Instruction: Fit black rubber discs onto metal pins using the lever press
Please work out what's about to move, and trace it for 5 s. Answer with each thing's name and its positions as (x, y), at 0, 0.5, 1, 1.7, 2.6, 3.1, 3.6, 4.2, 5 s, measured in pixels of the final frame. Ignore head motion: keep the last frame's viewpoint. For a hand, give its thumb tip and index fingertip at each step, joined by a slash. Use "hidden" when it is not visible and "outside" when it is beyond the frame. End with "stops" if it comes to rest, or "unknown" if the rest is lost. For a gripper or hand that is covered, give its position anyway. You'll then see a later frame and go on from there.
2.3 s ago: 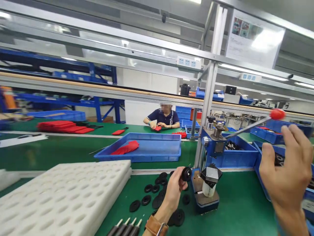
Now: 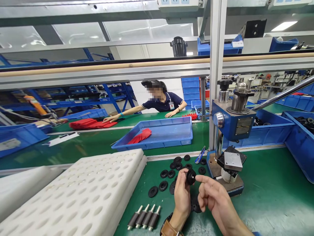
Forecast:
roller pin with fitted black discs: (190, 177) (192, 179) (195, 181) (196, 182) (195, 187) (178, 178) (179, 180) (188, 186) (189, 186)
blue utility knife: (200, 155) (200, 155) (200, 155) (200, 155) (200, 155) (198, 152) (195, 149) (204, 194) (202, 191)
left hand: (183, 172)/(188, 172) (188, 173)/(190, 174) (189, 175)/(193, 175) unknown
right hand: (205, 182)/(196, 179) (202, 186)/(198, 185) (203, 187)/(196, 188) (203, 187)/(199, 189) (205, 196)/(202, 194) (194, 157)/(197, 155) (196, 156)/(197, 151) (216, 202)/(200, 192) (217, 199)/(200, 191)

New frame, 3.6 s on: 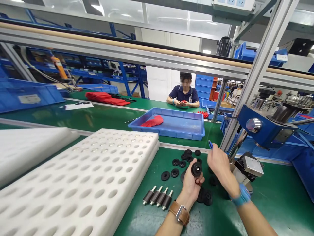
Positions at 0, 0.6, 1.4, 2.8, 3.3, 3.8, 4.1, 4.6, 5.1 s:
roller pin with fitted black discs: (197, 170) (203, 177) (204, 178) (214, 177) (305, 171) hidden hidden hidden hidden
blue utility knife: (211, 146) (223, 186) (222, 184) (207, 165) stops
dark roller pin with white ends: (167, 201) (167, 201) (167, 201) (167, 201) (167, 201) (167, 201) (167, 201) (183, 215) (205, 170)
large flat black disc: (207, 197) (207, 197) (207, 197) (207, 197) (207, 197) (207, 197) (207, 197) (207, 197) (215, 190)
left hand: (197, 158)/(194, 169) (205, 165)/(200, 174) (207, 165)/(202, 174) (208, 163)/(208, 174) unknown
right hand: (212, 152)/(212, 148) (235, 197)/(220, 184) (237, 194)/(221, 184) (217, 185)/(219, 166) (305, 170)/(294, 164) unknown

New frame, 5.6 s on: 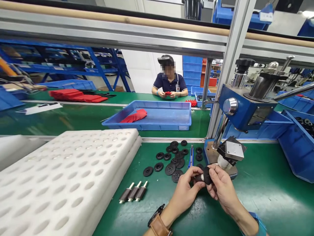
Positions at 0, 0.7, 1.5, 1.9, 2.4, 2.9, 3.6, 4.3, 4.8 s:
dark roller pin with white ends: (198, 178) (189, 174) (175, 164) (178, 166) (189, 172) hidden hidden (190, 174) (192, 175)
large flat black disc: (207, 175) (194, 170) (168, 159) (175, 160) (194, 169) (199, 171) (198, 171) (195, 174) (192, 175)
small black rubber disc: hidden hidden (195, 177) (193, 180) (198, 169) (196, 172) (195, 173) (201, 172) (202, 173)
left hand: (205, 181)/(203, 175) (197, 172)/(194, 167) (181, 159)/(180, 157) (185, 160)/(183, 159) (196, 172)/(196, 167) (193, 175)/(197, 165) (193, 173)/(200, 167) (190, 176)/(194, 173) (191, 177)/(194, 179)
right hand: (210, 168)/(206, 172) (208, 172)/(206, 170) (194, 180)/(191, 173) (195, 184)/(193, 180) (198, 174)/(198, 164) (196, 180)/(193, 170) (195, 180)/(193, 170) (196, 178)/(199, 171) (196, 182)/(200, 173)

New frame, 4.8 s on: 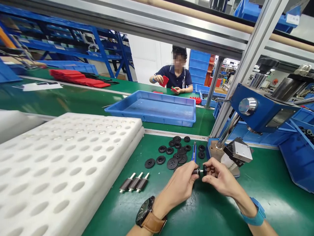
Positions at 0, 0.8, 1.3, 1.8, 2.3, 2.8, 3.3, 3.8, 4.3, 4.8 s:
press lever with red knob: (312, 99) (312, 99) (312, 99) (312, 99) (312, 99) (312, 99) (312, 99) (312, 99) outside outside
dark roller pin with white ends: (197, 172) (197, 174) (194, 170) hidden hidden hidden (193, 168) (201, 155) (247, 140) (247, 144)
large flat black disc: (204, 171) (205, 174) (200, 174) (199, 175) (200, 173) (199, 173) (200, 168) (209, 157) hidden hidden
small black rubber disc: (207, 171) (208, 174) (203, 175) (201, 177) (201, 175) (201, 174) (201, 169) (214, 157) hidden hidden
left hand: (195, 174)/(198, 176) (194, 177)/(199, 176) (198, 174)/(200, 174) (202, 175)/(203, 172) (200, 174)/(202, 167) (201, 173)/(203, 168) (198, 170)/(196, 165) (208, 154)/(203, 150) (255, 142)/(250, 144) (259, 144)/(253, 145)
right hand: (201, 179)/(204, 171) (200, 185)/(205, 176) (199, 185)/(203, 173) (197, 188)/(203, 172) (197, 185)/(200, 168) (199, 183)/(200, 170) (208, 174)/(207, 156) (255, 195)/(250, 178) unknown

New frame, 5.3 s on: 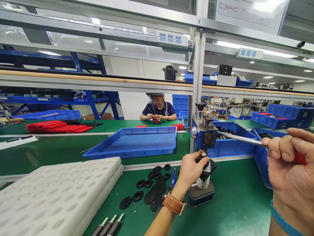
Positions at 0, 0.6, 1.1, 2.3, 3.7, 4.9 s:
press lever with red knob: (250, 141) (247, 153) (241, 152) (244, 155) (239, 160) (235, 160)
right hand: (292, 142)/(293, 133) (284, 167)/(276, 156) (256, 156)/(252, 162) (253, 170)/(251, 160) (248, 174)/(246, 166) (245, 176)/(246, 172)

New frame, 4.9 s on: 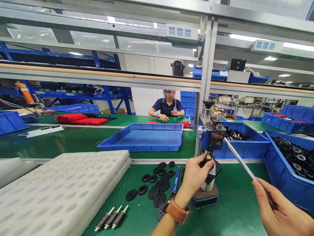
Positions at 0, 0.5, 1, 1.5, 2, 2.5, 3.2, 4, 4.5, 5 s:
press lever with red knob: (243, 164) (258, 122) (258, 122) (258, 122) (258, 122) (258, 122) (258, 122) (258, 122) (258, 122) hidden
dark roller pin with white ends: (209, 161) (172, 181) (161, 197) (166, 197) (167, 195) (167, 196) (168, 196) (171, 192) hidden hidden
large flat black disc: hidden (177, 179) (161, 195) (167, 194) (168, 193) (169, 195) (170, 195) (174, 201) hidden hidden
small black rubber disc: hidden (180, 178) (163, 195) (169, 195) (170, 193) (171, 194) (172, 194) (176, 203) hidden hidden
left hand: (213, 162)/(215, 162) (173, 171)/(177, 171) (163, 186)/(166, 190) (169, 186)/(170, 191) (168, 185)/(171, 189) (169, 186)/(173, 188) (168, 185)/(173, 188) (165, 185)/(174, 187) (134, 174)/(141, 178) (120, 179)/(125, 180)

